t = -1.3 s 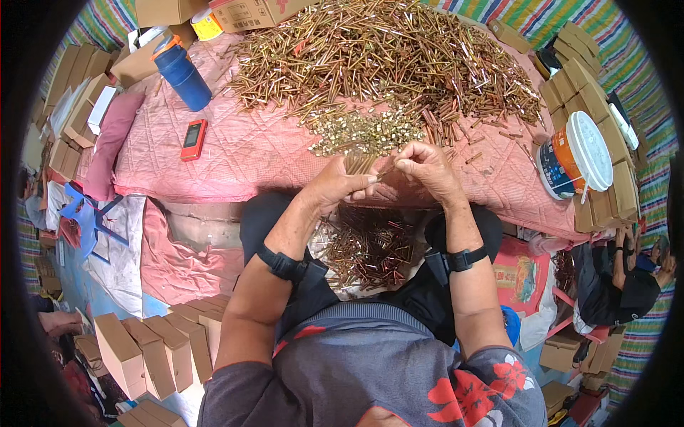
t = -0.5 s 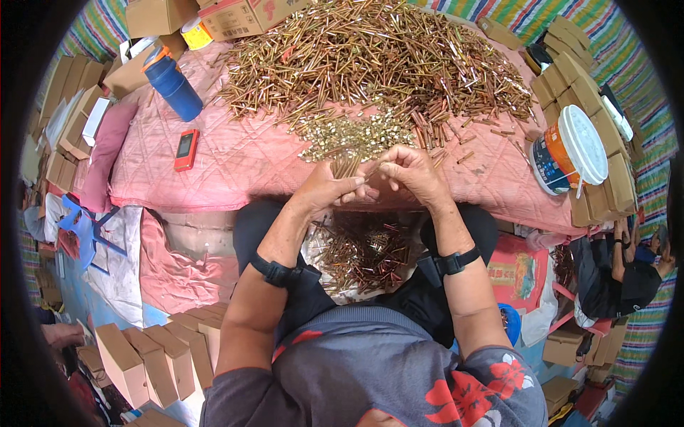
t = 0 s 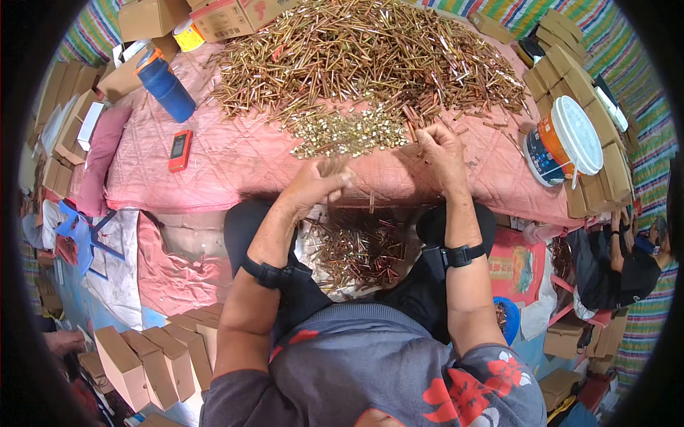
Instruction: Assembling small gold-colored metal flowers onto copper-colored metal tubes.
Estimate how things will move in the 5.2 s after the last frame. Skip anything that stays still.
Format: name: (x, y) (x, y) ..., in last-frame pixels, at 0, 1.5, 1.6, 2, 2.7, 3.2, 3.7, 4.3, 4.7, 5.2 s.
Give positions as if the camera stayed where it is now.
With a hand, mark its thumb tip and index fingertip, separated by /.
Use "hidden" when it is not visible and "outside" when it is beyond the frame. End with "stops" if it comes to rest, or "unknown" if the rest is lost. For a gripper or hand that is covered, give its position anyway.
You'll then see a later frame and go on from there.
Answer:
bunch of copper-colored metal tubes: (332, 167) (347, 164) (347, 164) (327, 154) (335, 158) (339, 161) stops
left hand: (354, 182)/(353, 178) (363, 175)/(363, 171) (364, 175)/(363, 171) (351, 161)/(349, 158) (355, 165)/(353, 161) (359, 173)/(358, 165) stops
right hand: (416, 138)/(417, 143) (393, 140)/(392, 140) (391, 142)/(390, 142) (379, 149)/(378, 147) (381, 148)/(383, 144) (381, 153)/(379, 147) (381, 159)/(376, 155) (382, 158)/(377, 154) (382, 159)/(379, 155) (376, 157)/(380, 157)

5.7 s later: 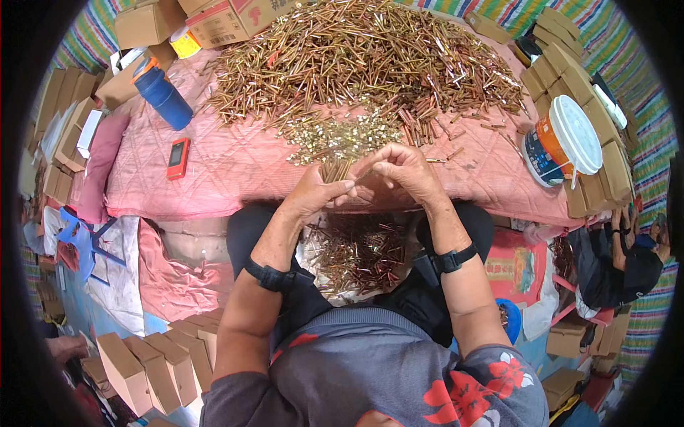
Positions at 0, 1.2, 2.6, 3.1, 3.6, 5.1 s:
bunch of copper-colored metal tubes: (335, 172) (342, 167) (308, 155) (318, 158) (331, 164) (334, 168)
copper-colored metal tube: hidden (388, 155) (350, 163) (356, 157) (362, 163) (362, 173)
left hand: (355, 186)/(354, 179) (360, 178)/(359, 173) (332, 157)/(330, 155) (342, 160)/(339, 157) (354, 168)/(354, 164) (353, 179)/(352, 176)
right hand: (376, 165)/(380, 169) (399, 159)/(399, 154) (361, 163)/(359, 157) (369, 157)/(369, 151) (375, 154)/(372, 148) (368, 162)/(371, 161)

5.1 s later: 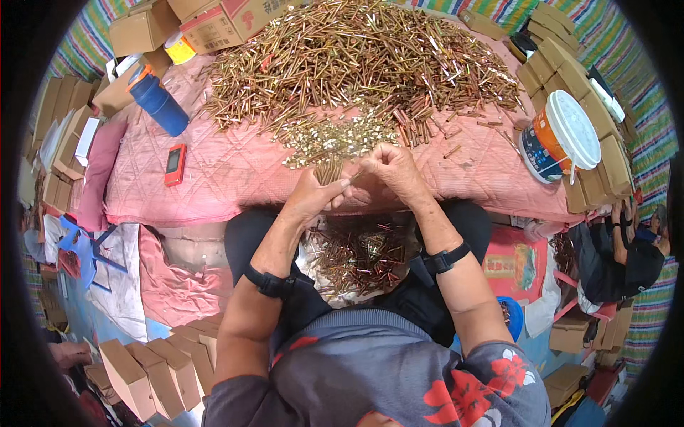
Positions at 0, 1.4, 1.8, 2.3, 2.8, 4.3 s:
copper-colored metal tube: hidden hidden (370, 162) (368, 166) (366, 170) (356, 167)
left hand: (348, 182)/(346, 179) (355, 170)/(357, 166) (351, 173)/(351, 170) (350, 181)/(346, 175) (353, 181)/(354, 176) (348, 175)/(347, 172)
right hand: (361, 164)/(365, 163) (391, 156)/(394, 149) (381, 164)/(380, 155) (380, 166)/(377, 157) (375, 167)/(374, 161) (369, 158)/(365, 154)

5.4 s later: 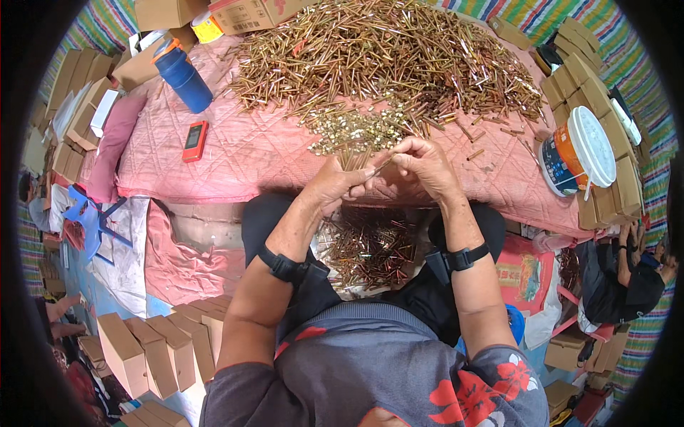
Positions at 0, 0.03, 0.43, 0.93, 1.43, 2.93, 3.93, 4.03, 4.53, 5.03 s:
bunch of copper-colored metal tubes: (353, 161) (352, 161) (353, 161) (358, 162) (362, 167) (358, 163) (356, 166) (359, 165) (322, 148) (332, 151)
copper-colored metal tube: hidden hidden hidden hidden hidden (385, 158) (380, 162) (376, 163) (373, 153) (372, 150)
left hand: (374, 170)/(375, 165) (374, 170)/(375, 165) (377, 172)/(374, 168) (379, 172)/(379, 175) (383, 182)/(384, 182) (372, 170)/(375, 166) (368, 175)/(369, 173) (374, 173)/(377, 168) (346, 145)/(346, 149) (356, 153)/(356, 152)
right hand: (395, 158)/(391, 155) (396, 158)/(392, 154) (391, 159)/(392, 160) (389, 157)/(392, 157) (427, 141)/(428, 145) (401, 146)/(398, 147) (397, 151)/(397, 152) (388, 157)/(387, 159) (383, 153)/(385, 148) (385, 151)/(383, 146)

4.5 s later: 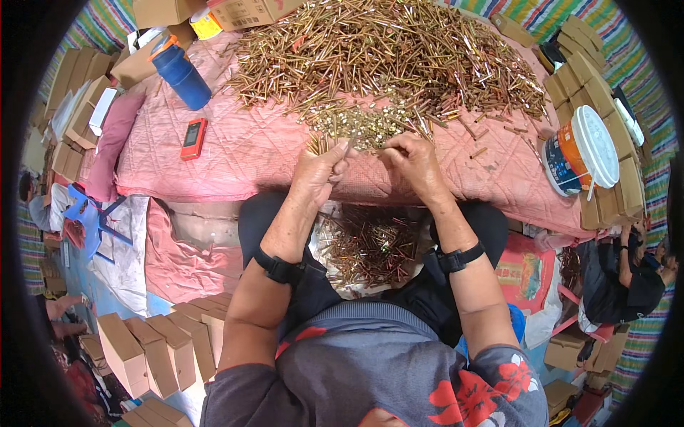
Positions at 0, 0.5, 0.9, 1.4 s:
bunch of copper-colored metal tubes: (323, 145) (333, 148) (337, 151) (339, 153)
left hand: (347, 142)/(347, 146) (358, 150)/(358, 149) (364, 153)/(364, 154) (368, 157)/(368, 157)

